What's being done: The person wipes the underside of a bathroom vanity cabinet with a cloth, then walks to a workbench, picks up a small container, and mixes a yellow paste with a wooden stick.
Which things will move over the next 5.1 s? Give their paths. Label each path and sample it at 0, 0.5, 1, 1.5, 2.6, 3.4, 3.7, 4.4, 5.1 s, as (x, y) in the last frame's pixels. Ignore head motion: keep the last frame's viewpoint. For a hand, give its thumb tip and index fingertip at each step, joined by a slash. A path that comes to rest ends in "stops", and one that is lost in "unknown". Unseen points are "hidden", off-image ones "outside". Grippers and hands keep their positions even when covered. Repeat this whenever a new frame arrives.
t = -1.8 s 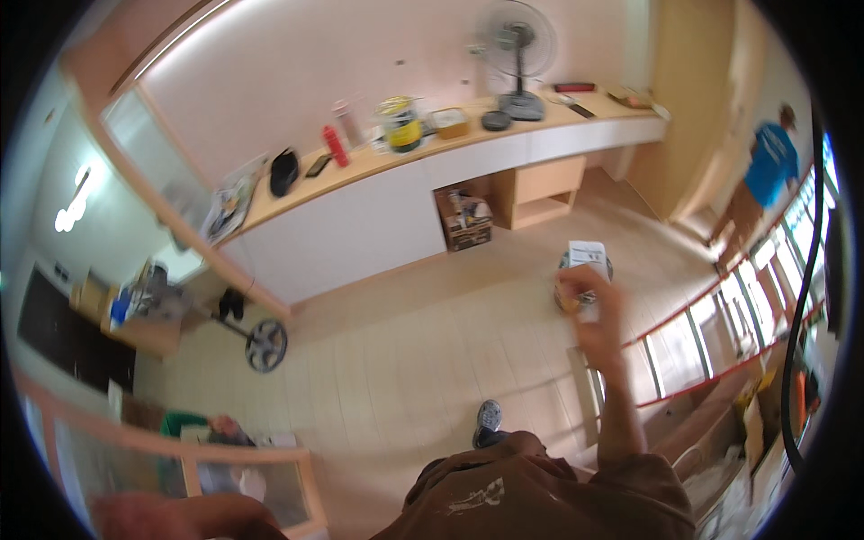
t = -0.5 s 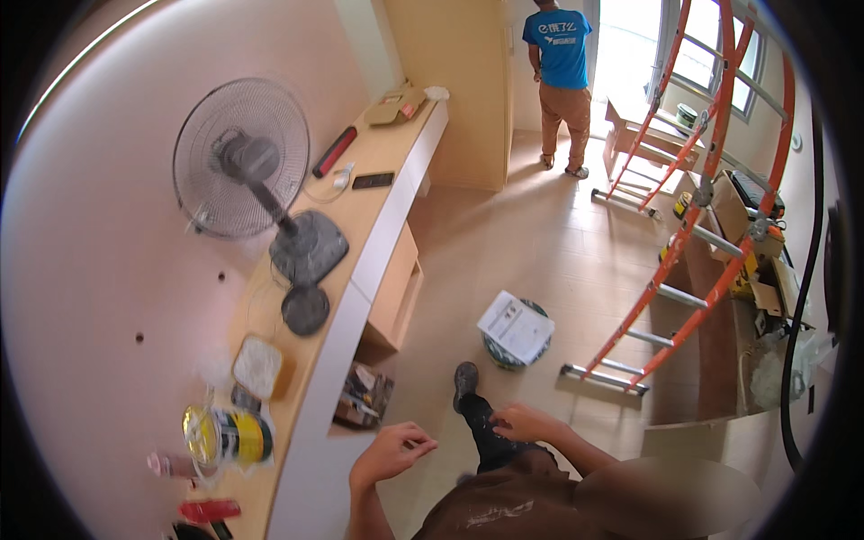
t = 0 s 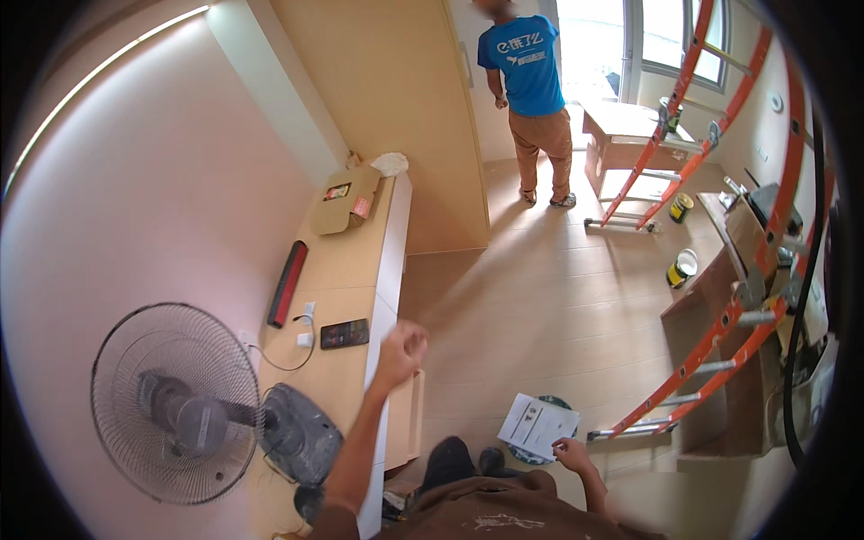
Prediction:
white cloth: (390, 165) (390, 165) (360, 145) (473, 264) outside (651, 512) (671, 524) outside hidden
left hand: (424, 342)/(424, 335) (351, 190)/(347, 182) (346, 146)/(347, 147) (474, 220)/(478, 230) outside (718, 531)/(719, 525) (747, 513)/(746, 508) unknown
right hand: (556, 450)/(554, 446) (491, 459)/(491, 460) (479, 337)/(482, 342) (486, 247)/(493, 250) outside outside outside (714, 536)/outside unknown

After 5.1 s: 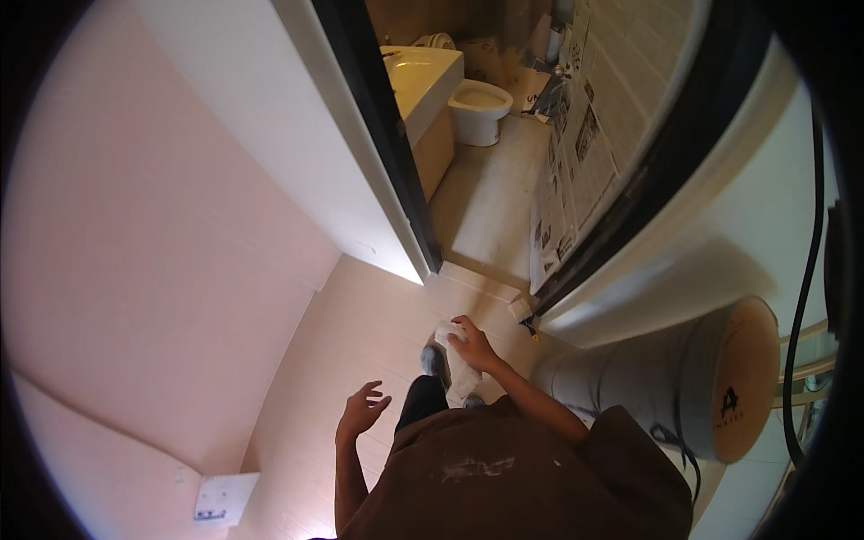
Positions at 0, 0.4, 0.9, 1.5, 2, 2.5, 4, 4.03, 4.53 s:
white cloth: (456, 356) (496, 281) (515, 202) (537, 176) (494, 113) (512, 88) (543, 70) (541, 70) (477, 92)
white toilet lid with seat: (437, 43) (437, 43) (437, 43) (437, 43) (437, 43) (435, 41) (472, 108) (471, 107) (463, 99)
left hand: (390, 395)/(380, 378) (374, 251)/(386, 240) (440, 221)/(440, 221) (468, 142)/(467, 144) (483, 75)/(484, 75) (442, 40)/(432, 39) (514, 115)/(505, 115) (513, 113)/(506, 113) (471, 121)/(467, 120)
right hand: (451, 332)/(455, 319) (510, 262)/(519, 264) (523, 181)/(525, 188) (537, 161)/(535, 168) (489, 100)/(489, 108) (503, 83)/(504, 87) (534, 70)/(536, 74) (531, 70)/(533, 75) (468, 90)/(468, 95)

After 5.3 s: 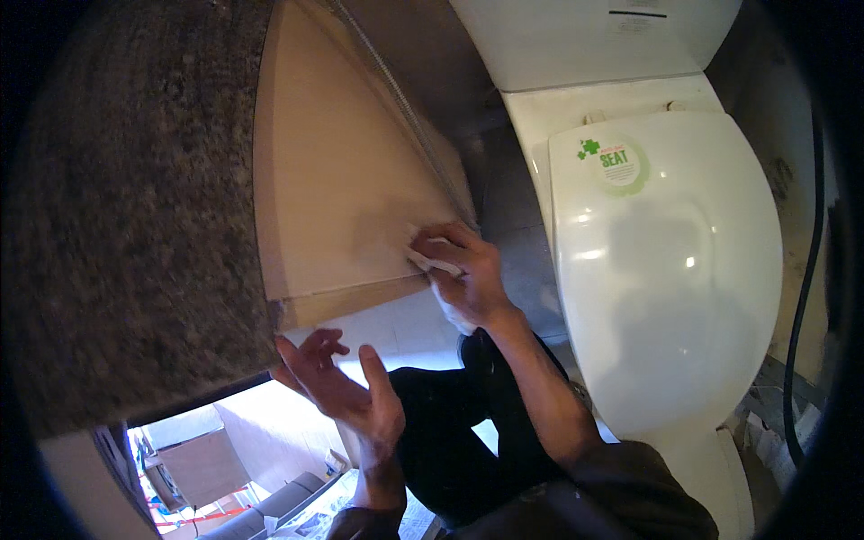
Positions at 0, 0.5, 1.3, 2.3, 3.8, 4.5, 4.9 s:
white cloth: (439, 270) (384, 248) (375, 257) (316, 242) (365, 266) (406, 286) (402, 283)
left hand: (361, 346)/(272, 329) (373, 359)/(271, 323) (379, 375)/(275, 322) (383, 376)/(275, 319) (356, 366)/(279, 317) (354, 349)/(284, 317) (361, 352)/(285, 317)
right hand: (425, 275)/(409, 251) (395, 264)/(375, 258) (354, 279)/(334, 272) (321, 262)/(293, 261) (379, 262)/(353, 267) (401, 310)/(385, 300) (401, 313)/(390, 304)

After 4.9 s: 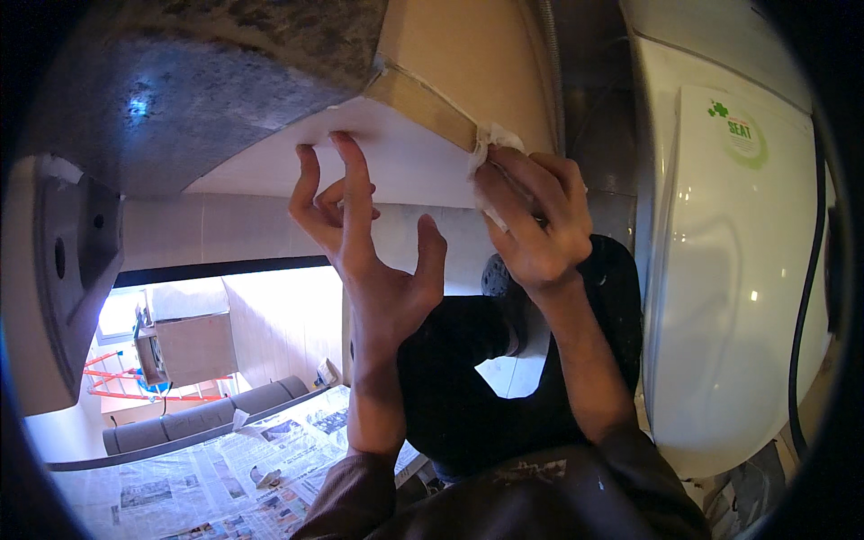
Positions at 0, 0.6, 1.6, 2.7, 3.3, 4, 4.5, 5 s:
white cloth: (497, 154) (505, 160) (499, 158) (512, 142) (437, 47) (424, 40) (436, 64) (430, 53)
left hand: (415, 227)/(343, 138) (423, 223)/(349, 133) (429, 222)/(348, 134) (449, 161)/(357, 137) (443, 168)/(360, 136) (449, 182)/(359, 139) (446, 183)/(358, 144) (442, 185)/(361, 144)
right hand: (480, 194)/(477, 170) (485, 195)/(479, 172) (475, 192)/(473, 164) (491, 163)/(483, 141) (411, 101)/(397, 67) (375, 85)/(352, 57) (371, 111)/(359, 81) (375, 103)/(360, 73)

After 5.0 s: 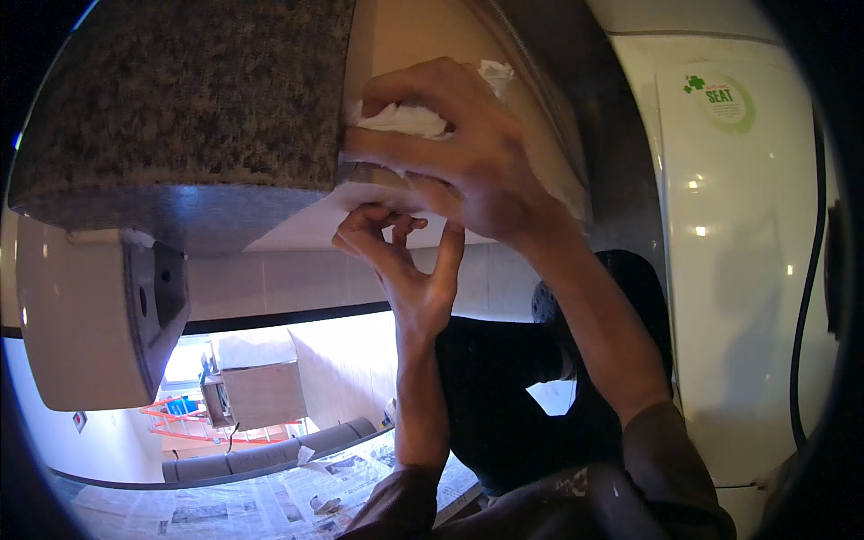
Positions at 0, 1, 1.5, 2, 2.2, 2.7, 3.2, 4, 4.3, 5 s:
white cloth: (408, 121) (414, 125) (555, 176) (535, 176) (536, 191) (536, 184) (516, 160) (512, 117) (509, 108) (482, 153)
left hand: (455, 227)/(379, 203) (451, 225)/(378, 202) (444, 235)/(377, 200) (430, 239)/(369, 205) (427, 234)/(365, 206) (431, 234)/(363, 203) (438, 233)/(368, 206) (433, 218)/(368, 205) (421, 216)/(382, 211) (394, 226)/(340, 212)
right hand: (376, 171)/(353, 154) (379, 176)/(360, 154) (539, 187)/(538, 165) (527, 200)/(510, 186) (528, 203)/(510, 191) (525, 201)/(509, 186) (518, 174)/(501, 163) (442, 146)/(428, 138) (424, 148)/(413, 134) (433, 143)/(413, 125)

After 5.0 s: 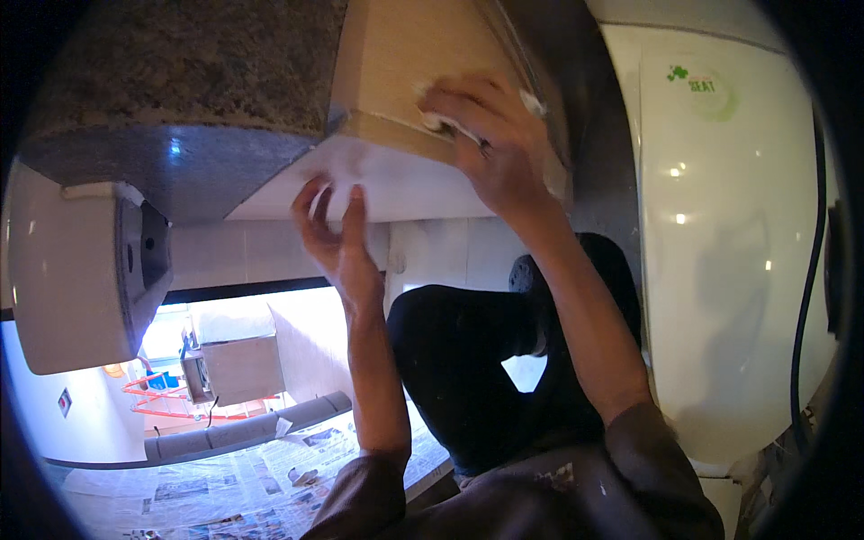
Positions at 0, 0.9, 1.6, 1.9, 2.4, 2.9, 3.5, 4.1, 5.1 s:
white cloth: (456, 121) (522, 161) (527, 165) (512, 157) (483, 149) (503, 162) (499, 146) (494, 136) (562, 177)
left hand: (370, 191)/(319, 177) (342, 185)/(283, 189) (350, 178)/(284, 181) (336, 169)/(279, 174) (327, 173)/(273, 183) (336, 168)/(278, 178) (351, 164)/(284, 171) (353, 165)/(281, 174) (342, 170)/(274, 177)
right hand: (410, 111)/(392, 93) (529, 169)/(519, 150) (525, 179)/(514, 165) (510, 165)/(496, 153) (476, 153)/(466, 140) (489, 164)/(473, 151) (499, 155)/(484, 145) (496, 156)/(481, 147) (551, 176)/(542, 155)

